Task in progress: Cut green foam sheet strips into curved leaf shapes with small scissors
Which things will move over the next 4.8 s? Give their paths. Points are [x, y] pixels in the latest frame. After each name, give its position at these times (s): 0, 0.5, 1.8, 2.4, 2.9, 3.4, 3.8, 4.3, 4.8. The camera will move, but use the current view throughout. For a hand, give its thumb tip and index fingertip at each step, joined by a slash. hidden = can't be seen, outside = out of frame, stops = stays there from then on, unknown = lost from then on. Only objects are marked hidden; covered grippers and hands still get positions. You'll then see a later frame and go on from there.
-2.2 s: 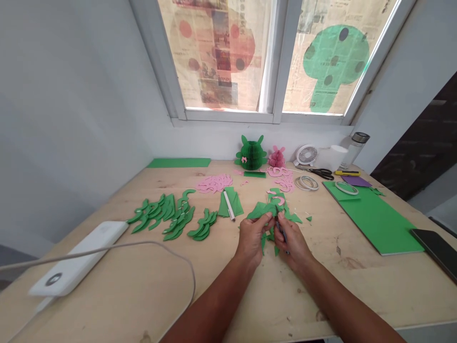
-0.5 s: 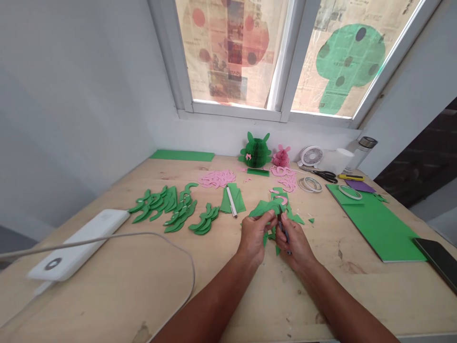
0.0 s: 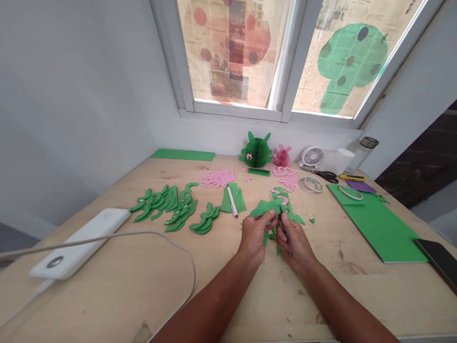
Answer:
small dark scissors: [283, 226] [282, 226] [280, 222] [279, 222] stops
green foam strip piece: [266, 208] [266, 207] [267, 207] [266, 206] [264, 206] [261, 204] [257, 202] [261, 204] [263, 205]
left hand: [278, 212]/[275, 216] [279, 212]/[275, 218] [277, 212]/[272, 217] [274, 211]/[269, 217] [273, 211]/[269, 217] [268, 208]/[263, 214] [264, 206]/[258, 211] [269, 208]/[264, 213] [274, 210]/[268, 217]
right hand: [283, 214]/[284, 237] [283, 214]/[285, 238] [282, 214]/[279, 232] [281, 215]/[274, 230] [280, 214]/[273, 231] [279, 216]/[271, 231] [276, 218]/[270, 234] [277, 217]/[269, 232] [279, 216]/[273, 231]

